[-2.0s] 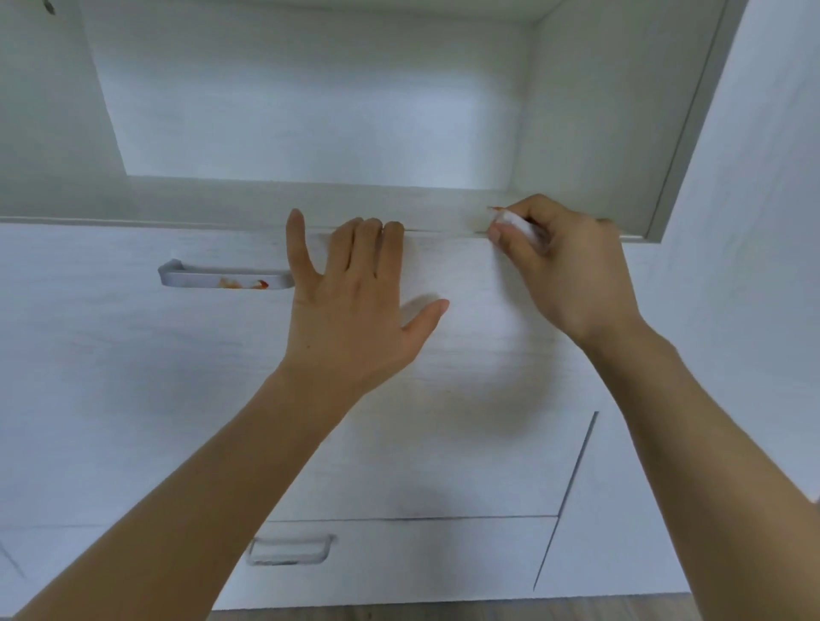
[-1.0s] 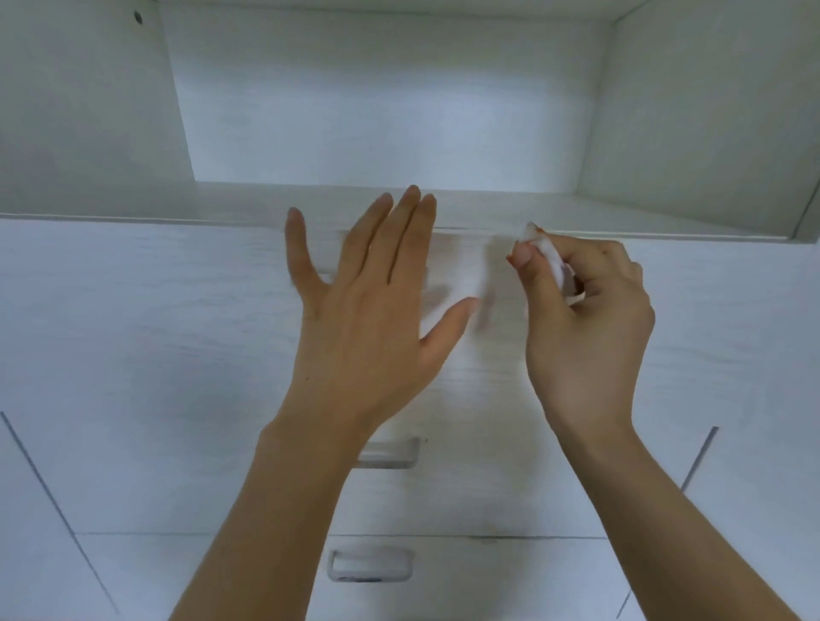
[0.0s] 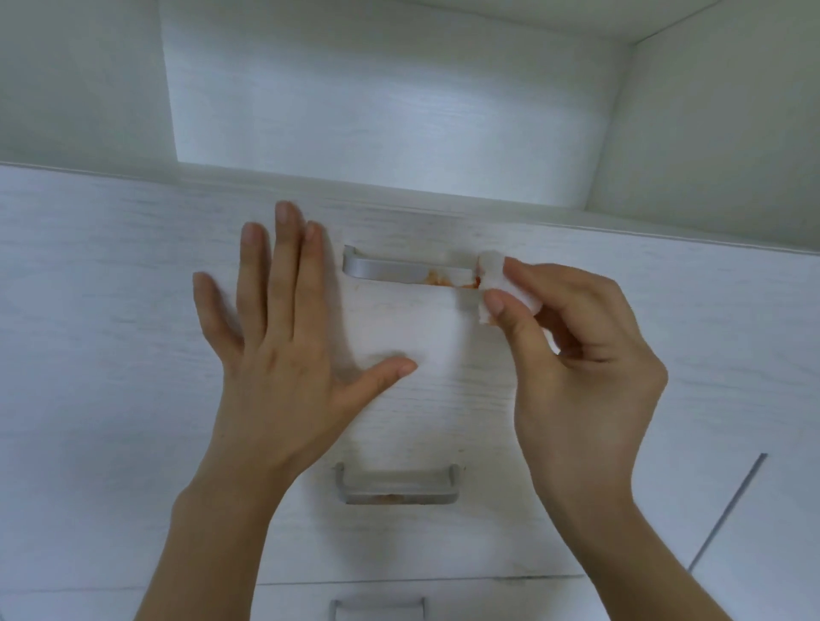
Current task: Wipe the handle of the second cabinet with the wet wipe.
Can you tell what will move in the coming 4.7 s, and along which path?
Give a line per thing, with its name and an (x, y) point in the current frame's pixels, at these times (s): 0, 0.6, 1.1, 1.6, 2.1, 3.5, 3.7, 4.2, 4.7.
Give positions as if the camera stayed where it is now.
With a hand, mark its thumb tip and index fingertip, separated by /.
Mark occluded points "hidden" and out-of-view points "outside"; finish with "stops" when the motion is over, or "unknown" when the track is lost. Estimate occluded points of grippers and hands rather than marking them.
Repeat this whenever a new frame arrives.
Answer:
crumpled white wet wipe: (501, 284) (474, 265) (494, 281) (484, 274) (471, 264) (468, 251) (429, 249) (420, 246) (440, 258)
left hand: (415, 343)/(305, 216) (422, 333)/(299, 214) (421, 328)/(298, 213) (421, 327)/(300, 212) (421, 330)/(304, 215) (414, 330)/(304, 219) (411, 323)/(305, 219) (399, 317)/(305, 221) (395, 317)/(304, 223)
right hand: (495, 286)/(509, 249) (487, 268)/(489, 257) (496, 269)/(500, 240) (492, 248)/(499, 240) (476, 259)/(481, 228) (453, 255)/(449, 242) (415, 260)/(424, 236) (410, 256)/(411, 233) (433, 263)/(430, 235)

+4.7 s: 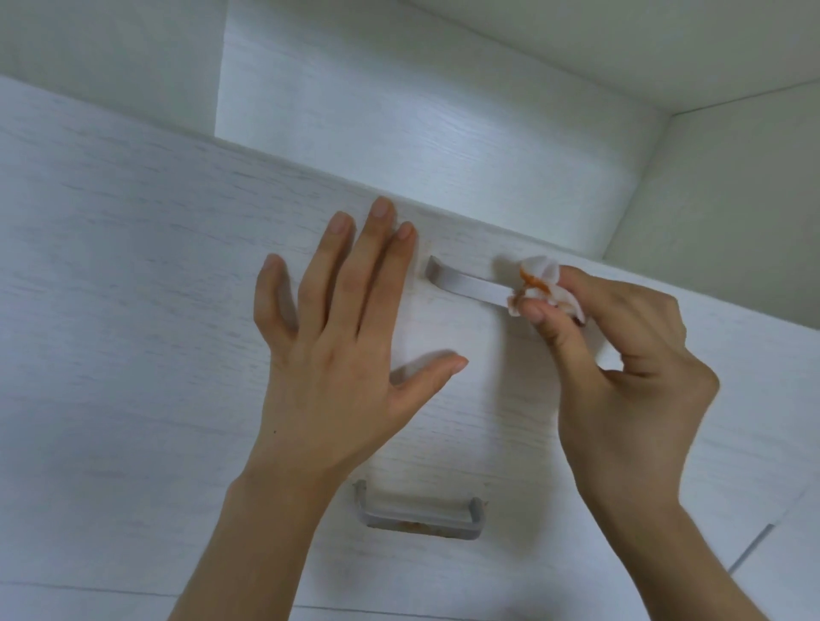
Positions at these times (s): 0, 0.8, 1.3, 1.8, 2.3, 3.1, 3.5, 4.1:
crumpled white wet wipe: (545, 288) (467, 258) (466, 253) (463, 262) (565, 304) (604, 298) (491, 300) (529, 527)
left hand: (460, 337)/(387, 226) (449, 322)/(370, 219) (440, 310)/(369, 217) (442, 308)/(366, 216) (452, 327)/(369, 214) (463, 334)/(372, 214) (461, 329)/(378, 218) (368, 510)/(330, 421)
right hand: (531, 292)/(543, 264) (431, 256)/(440, 240) (426, 227)/(438, 250) (420, 253)/(445, 265) (536, 290)/(558, 304) (615, 297)/(597, 292) (484, 299)/(495, 282) (519, 523)/(530, 506)

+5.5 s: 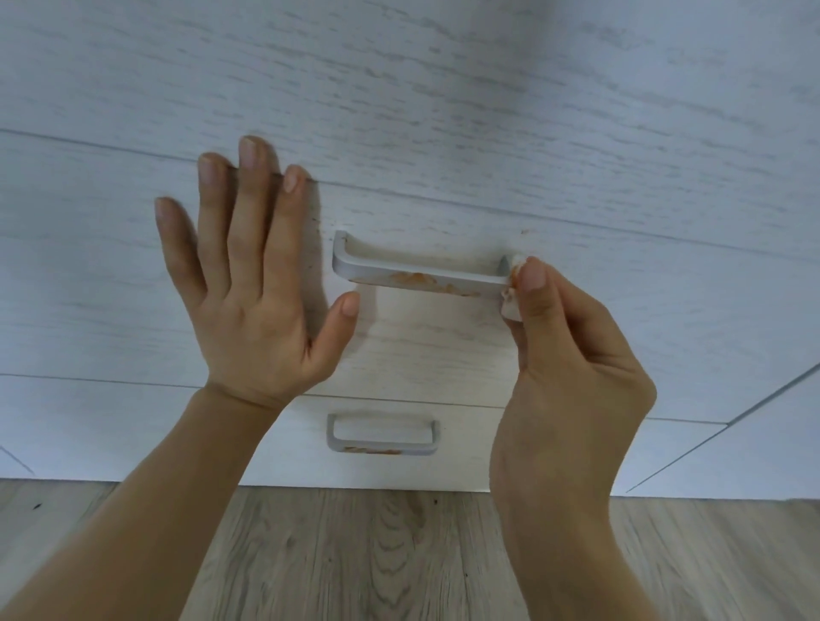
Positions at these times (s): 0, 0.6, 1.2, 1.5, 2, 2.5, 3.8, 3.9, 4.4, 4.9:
crumpled white wet wipe: (514, 287) (474, 289) (477, 283) (470, 280) (473, 279) (436, 281) (417, 270) (412, 278) (387, 264) (357, 268)
left hand: (353, 266)/(277, 151) (362, 270)/(290, 172) (363, 265)/(284, 175) (356, 266)/(280, 174) (362, 265)/(289, 173) (363, 268)/(289, 175) (343, 283)/(294, 195) (330, 287)/(291, 198) (343, 292)/(295, 201) (342, 292)/(298, 200)
right hand: (537, 273)/(529, 263) (490, 294)/(499, 270) (484, 281)/(492, 260) (477, 276)/(484, 255) (483, 278)/(489, 256) (443, 269)/(442, 255) (402, 273)/(417, 245) (402, 276)/(416, 249) (382, 269)/(393, 243) (341, 256)/(343, 233)

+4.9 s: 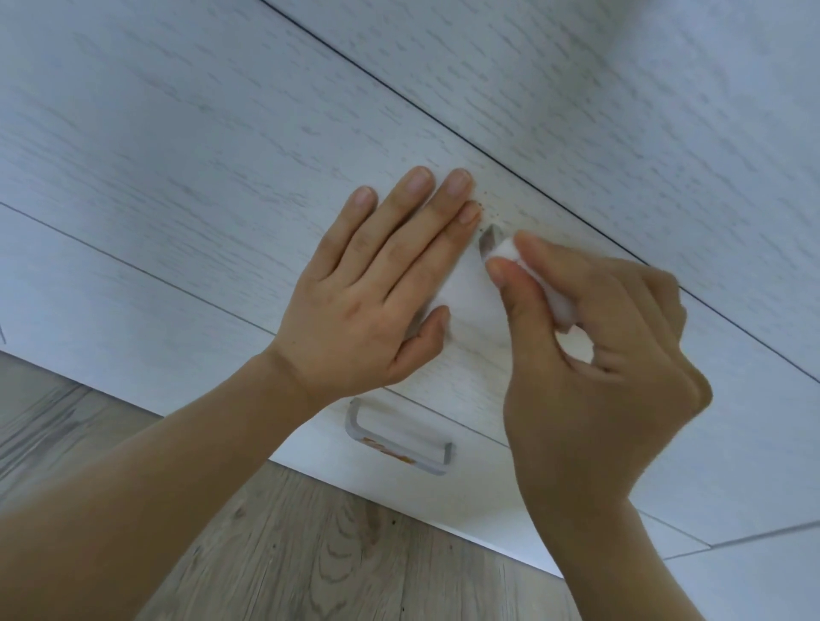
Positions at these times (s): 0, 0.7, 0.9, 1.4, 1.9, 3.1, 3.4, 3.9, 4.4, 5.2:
crumpled white wet wipe: (527, 269) (532, 287) (516, 277) (524, 261) (633, 342) (455, 464) (435, 468) (461, 462) (447, 480) (443, 471)
left hand: (446, 284)/(464, 180) (442, 284)/(459, 180) (440, 283)/(462, 181) (418, 265)/(433, 174) (415, 275)/(433, 195) (343, 449)/(330, 369) (363, 441)/(329, 366) (382, 436)/(326, 374) stops
right hand: (514, 251)/(533, 229) (528, 284)/(547, 273) (509, 249)/(523, 239) (480, 219)/(494, 230) (614, 328)/(656, 311) (457, 466)/(468, 451) (440, 473)/(443, 456) (463, 463)/(471, 451) (463, 462)/(455, 458) (439, 467)/(447, 459)

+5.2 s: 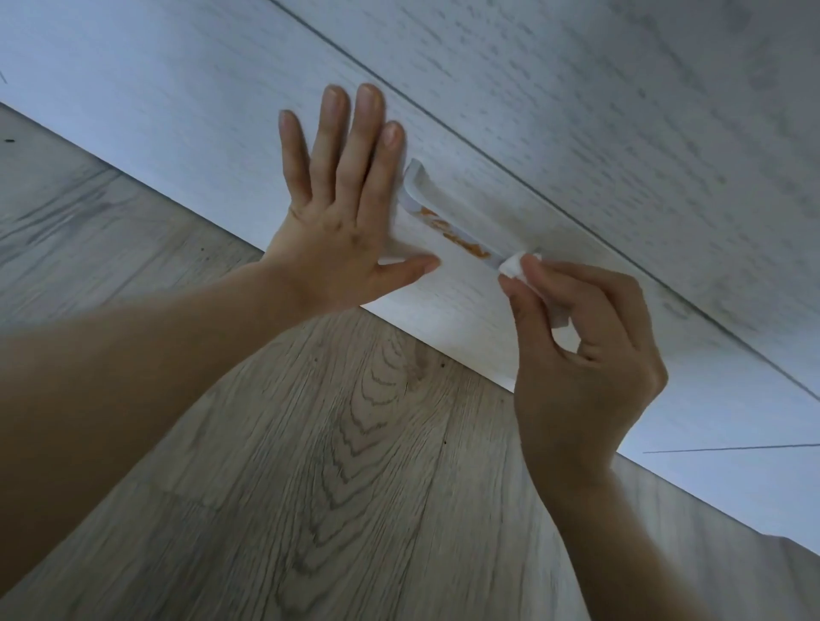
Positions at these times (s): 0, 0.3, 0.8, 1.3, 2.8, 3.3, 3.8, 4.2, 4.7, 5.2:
crumpled white wet wipe: (525, 275) (500, 271) (489, 261) (472, 247) (447, 238) (445, 223) (413, 178) (439, 219) (571, 283) (503, 281)
left hand: (446, 246)/(369, 101) (447, 249)/(374, 104) (446, 249)/(377, 106) (446, 249)/(377, 106) (391, 235)/(346, 92) (389, 234)/(353, 106) (391, 228)/(351, 95) (390, 231)/(352, 103) (367, 239)/(355, 98) (347, 237)/(366, 83)
right hand: (521, 270)/(533, 260) (488, 261)/(496, 280) (479, 252)/(485, 266) (467, 233)/(473, 245) (437, 250)/(476, 201) (452, 237)/(466, 189) (393, 169)/(414, 164) (438, 211)/(454, 212) (557, 274)/(566, 273) (503, 271)/(476, 279)

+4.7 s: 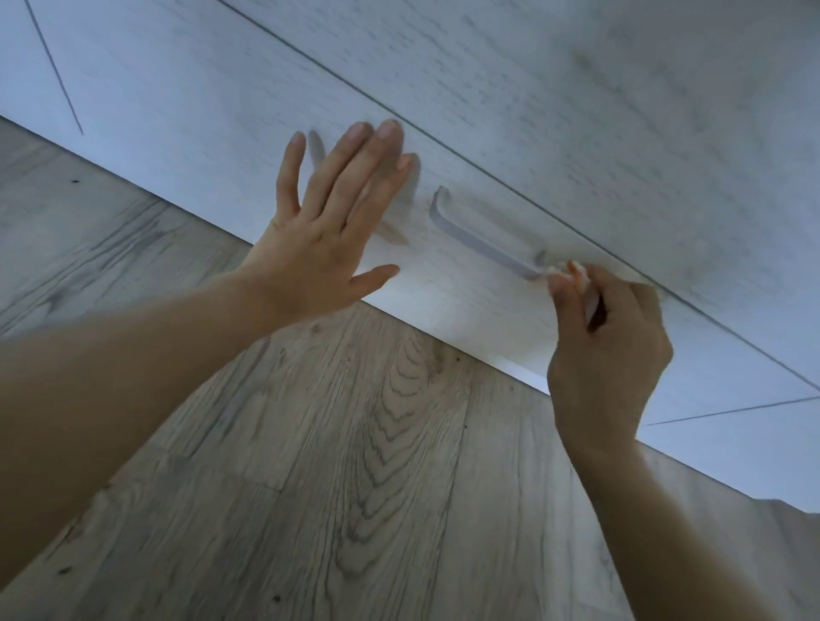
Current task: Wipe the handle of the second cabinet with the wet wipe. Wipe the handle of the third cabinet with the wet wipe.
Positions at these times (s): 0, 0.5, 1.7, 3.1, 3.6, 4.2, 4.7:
crumpled white wet wipe: (573, 279) (520, 280) hidden hidden hidden hidden hidden
left hand: (398, 252)/(394, 142) (382, 251)/(403, 130) unknown
right hand: (562, 273)/(567, 271) (519, 272)/(497, 280) unknown

